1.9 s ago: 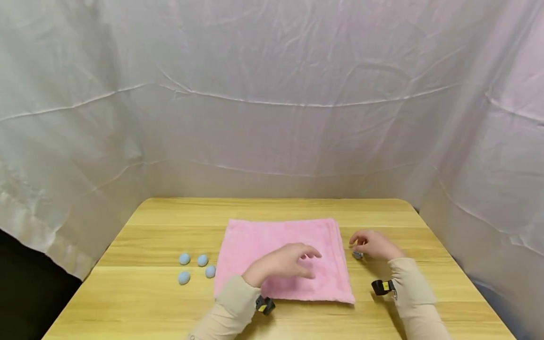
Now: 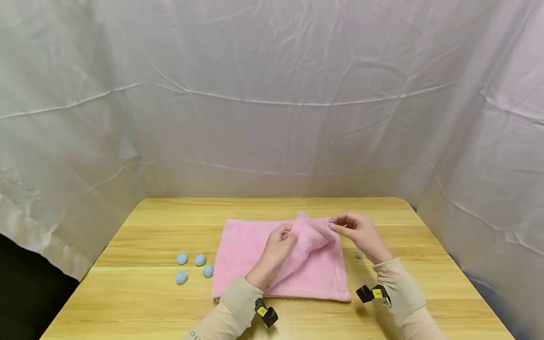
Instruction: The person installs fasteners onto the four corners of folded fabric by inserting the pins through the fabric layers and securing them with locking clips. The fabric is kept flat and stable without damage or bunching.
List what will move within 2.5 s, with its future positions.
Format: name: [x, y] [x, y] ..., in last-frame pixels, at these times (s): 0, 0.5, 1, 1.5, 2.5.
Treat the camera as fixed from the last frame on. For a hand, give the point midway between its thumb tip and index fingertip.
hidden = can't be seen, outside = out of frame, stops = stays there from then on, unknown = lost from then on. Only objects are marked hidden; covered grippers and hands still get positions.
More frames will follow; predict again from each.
small blue-headed pin: [332, 225] [311, 238] [310, 239] [310, 241] hidden
left hand: [300, 233] [300, 232] [305, 234] [306, 235] [290, 228]
right hand: [332, 225] [313, 238] stops

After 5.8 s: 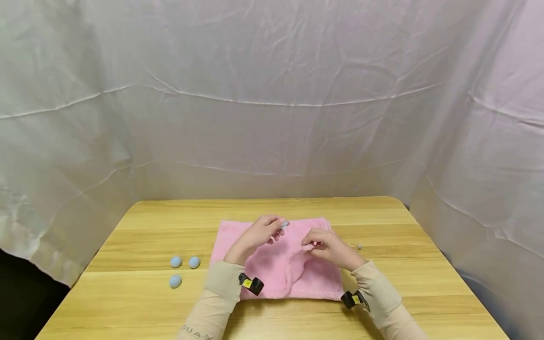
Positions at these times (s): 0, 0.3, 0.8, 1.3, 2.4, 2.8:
round blue locking clip: [285, 224] [295, 232] [297, 234] [297, 235] [298, 240] [299, 239]
left hand: [288, 223] [297, 230] [299, 234] [299, 234] [302, 240] [298, 232]

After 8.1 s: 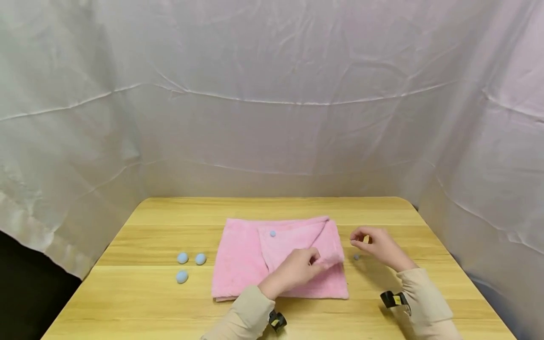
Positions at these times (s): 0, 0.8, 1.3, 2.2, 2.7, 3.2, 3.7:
small blue-headed pin: [352, 241] [318, 242] [308, 242] [307, 243] hidden hidden hidden
left hand: [324, 267] [300, 230] [303, 231] [307, 233] [311, 238] [312, 240] [307, 240]
right hand: [352, 242] [320, 243] [310, 243] [309, 234] [310, 242] stops

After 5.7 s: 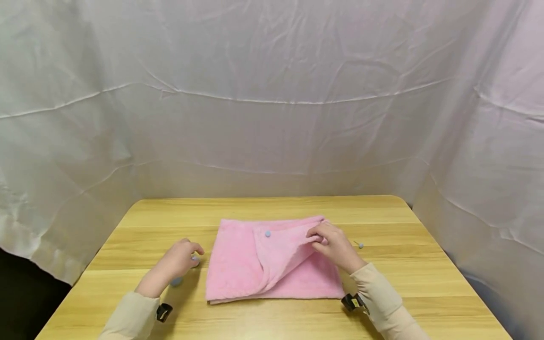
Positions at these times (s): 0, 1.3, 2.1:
round blue locking clip: [196, 262] [206, 239] [255, 212]
left hand: [203, 258] [214, 240] [261, 210]

